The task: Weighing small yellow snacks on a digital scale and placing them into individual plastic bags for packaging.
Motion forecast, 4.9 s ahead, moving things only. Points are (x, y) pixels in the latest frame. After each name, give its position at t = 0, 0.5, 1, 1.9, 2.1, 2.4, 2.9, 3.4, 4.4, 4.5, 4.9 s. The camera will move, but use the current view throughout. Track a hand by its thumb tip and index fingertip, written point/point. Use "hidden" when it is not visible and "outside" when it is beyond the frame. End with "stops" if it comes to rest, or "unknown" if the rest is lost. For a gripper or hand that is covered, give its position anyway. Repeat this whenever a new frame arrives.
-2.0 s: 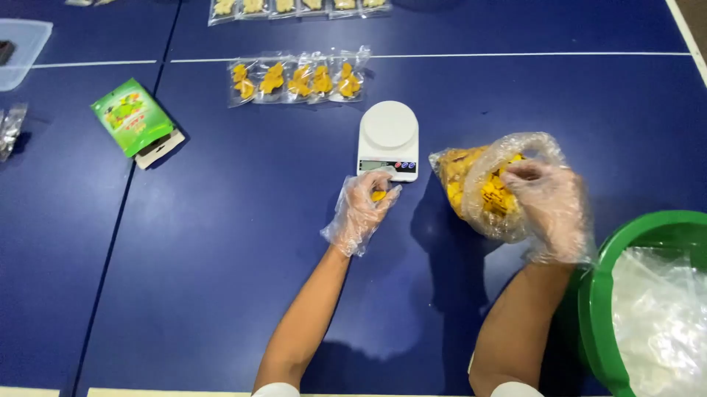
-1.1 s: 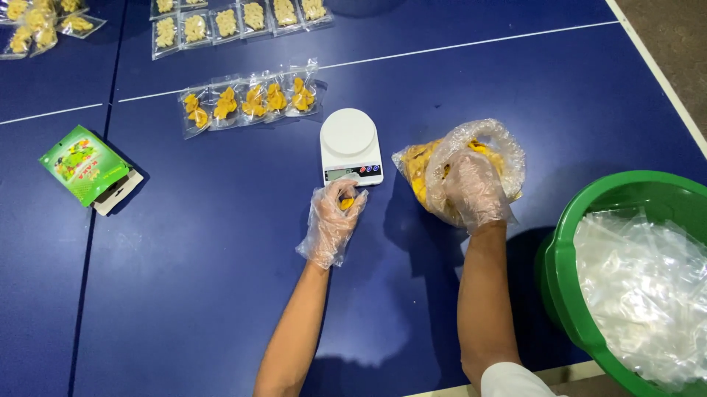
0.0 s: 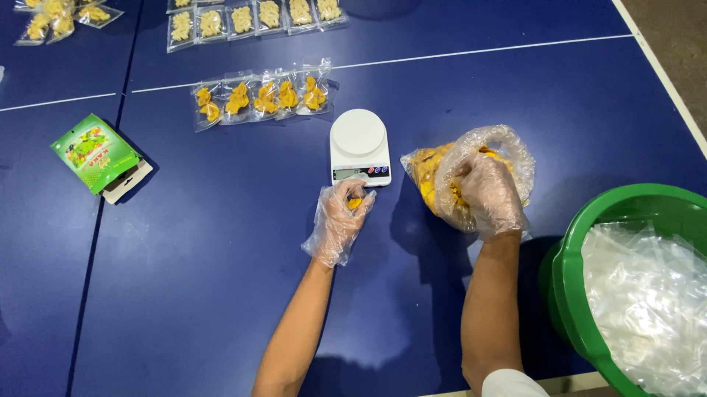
yellow chip: hidden hidden (467, 169) (353, 203) (350, 206) hidden hidden hidden hidden hidden hidden
left hand: (373, 196)/(365, 184) (373, 196)/(365, 185) (371, 195)/(363, 185) (369, 203)/(357, 197) (372, 197)/(360, 191) stops
right hand: (460, 180)/(453, 178) (486, 165)/(483, 148) (457, 162)/(447, 151) (359, 198)/(349, 193) (347, 209)/(339, 199) (363, 207)/(354, 192) (468, 174)/(471, 164) (456, 171)/(459, 165) (458, 170)/(462, 168) (455, 173)/(463, 169) (403, 183)/(407, 171)

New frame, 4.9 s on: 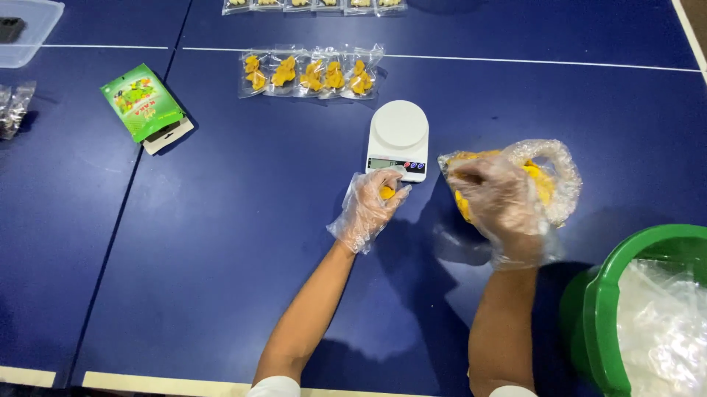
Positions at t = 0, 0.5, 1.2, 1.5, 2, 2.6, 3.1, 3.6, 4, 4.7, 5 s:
right hand: (446, 181)/(453, 169) (394, 191)/(390, 184) (436, 182)/(446, 173) (540, 183)/(546, 174) (489, 185)/(498, 174) (506, 186)/(505, 193) (531, 206)/(529, 212) (537, 203)/(534, 206) (518, 186)/(514, 188) (517, 187)/(506, 178) (516, 186)/(507, 178)

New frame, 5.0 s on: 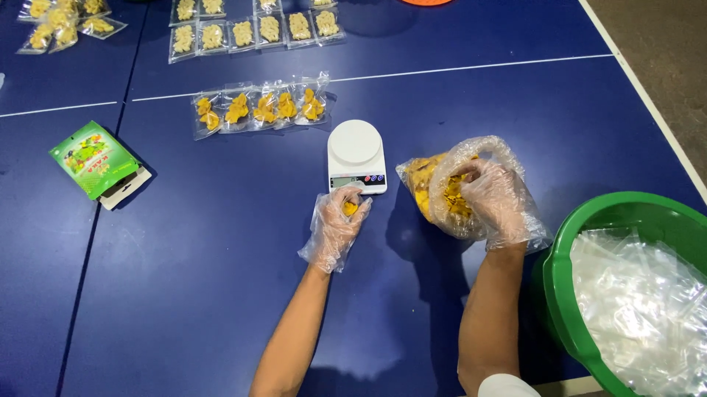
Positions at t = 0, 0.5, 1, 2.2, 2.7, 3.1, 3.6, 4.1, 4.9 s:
small clear plastic bag of yellow chips: (350, 207) (350, 209) (349, 208) (343, 210) (348, 213) (353, 218) (329, 224) (324, 216) (324, 229)
yellow chip: hidden hidden (466, 173) (345, 210) hidden hidden hidden hidden hidden
left hand: (369, 202)/(361, 192) (367, 202)/(360, 191) (367, 203)/(359, 193) (365, 203)/(357, 190) (371, 207)/(366, 191) (376, 220)/(371, 192) (312, 187)/(340, 177) (289, 181)/(317, 158) (325, 196)/(317, 170)
right hand: (466, 183)/(457, 176) (465, 183)/(460, 173) (469, 182)/(468, 167) (356, 209)/(344, 209) (358, 228)/(350, 217) (389, 228)/(378, 217) (379, 212)/(376, 189) (401, 197)/(404, 186) (355, 229)/(361, 230)

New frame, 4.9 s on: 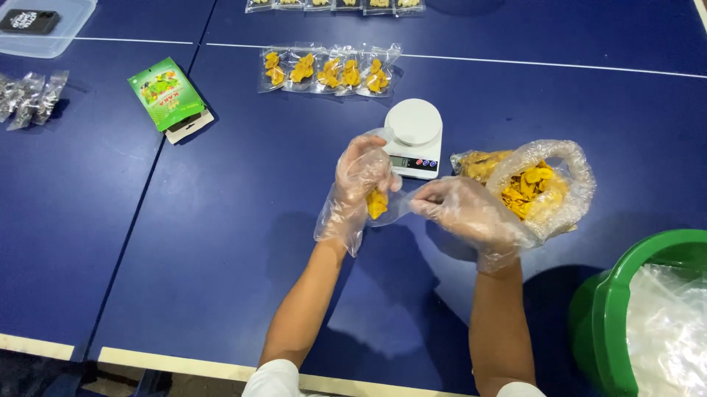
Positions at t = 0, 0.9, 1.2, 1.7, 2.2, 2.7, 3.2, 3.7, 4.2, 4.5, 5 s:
small clear plastic bag of yellow chips: (379, 200) (424, 212) (418, 208) (413, 202) (409, 203) (409, 203) (412, 202) (413, 203) (414, 202) (413, 204) (409, 207)
yellow chip: hidden hidden hidden hidden (431, 194) (411, 201) hidden hidden hidden hidden hidden
left hand: (387, 166)/(383, 140) (444, 211)/(443, 198) (438, 209)/(437, 193) (433, 205)/(431, 189) (433, 210)/(428, 191) (441, 205)/(431, 188) (436, 207)/(434, 189) stops
right hand: (410, 205)/(415, 208) (506, 196)/(504, 192) (513, 188)/(511, 185) (488, 184)/(487, 175) (432, 199)/(432, 189) (427, 200)/(421, 196) (525, 179)/(528, 170) (509, 186)/(511, 183) (508, 180)/(514, 176) (515, 189)/(521, 174) (533, 191)/(529, 179)

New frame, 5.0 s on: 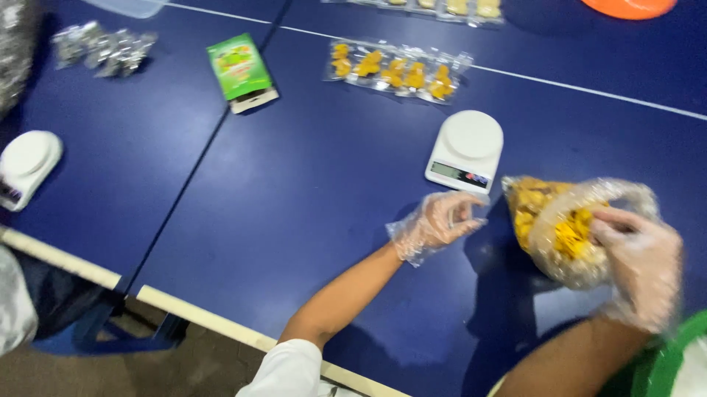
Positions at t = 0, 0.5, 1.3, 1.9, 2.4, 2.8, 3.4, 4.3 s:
small clear plastic bag of yellow chips: (456, 216) (457, 215) (455, 216) (462, 214) (451, 205) (427, 209) (464, 217) (461, 213)
yellow chip: hidden (489, 209) (457, 214) (469, 211) (452, 205) hidden hidden hidden
left hand: (481, 221)/(484, 204) (479, 224)/(481, 205) (477, 219)/(481, 202) (494, 217)/(490, 200) (474, 211)/(475, 195) (432, 172)/(446, 171) (486, 225)/(486, 206) (484, 222)/(482, 205)
right hand: (595, 226)/(593, 212) (490, 208)/(493, 197) (462, 209)/(461, 206) (464, 209)/(466, 200) (492, 197)/(496, 189) (580, 206)/(584, 199) (554, 224)/(560, 218) (572, 224)/(574, 215)

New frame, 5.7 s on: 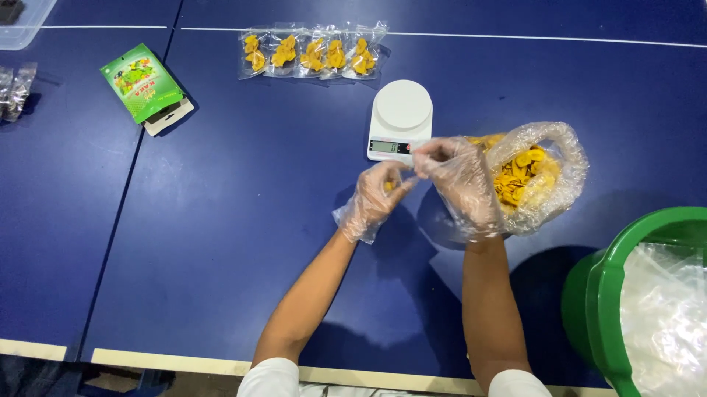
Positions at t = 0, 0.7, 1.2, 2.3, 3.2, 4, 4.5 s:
small clear plastic bag of yellow chips: (389, 186) (363, 185) (326, 202) (337, 188) (389, 155) stops
white digital scale: (400, 121) (399, 122) (398, 167) (388, 192) stops
left hand: (413, 180)/(407, 167) (365, 151)/(371, 141) (335, 178)/(355, 179) (333, 161)/(355, 155) (361, 138)/(360, 137) (342, 137)/(348, 144) (340, 137)/(352, 137)
right hand: (405, 157)/(408, 148) (400, 149)/(431, 125) (402, 185)/(428, 163) (391, 182)/(396, 145) (409, 145)/(408, 154) (429, 138)/(422, 153) (456, 141)/(442, 116)

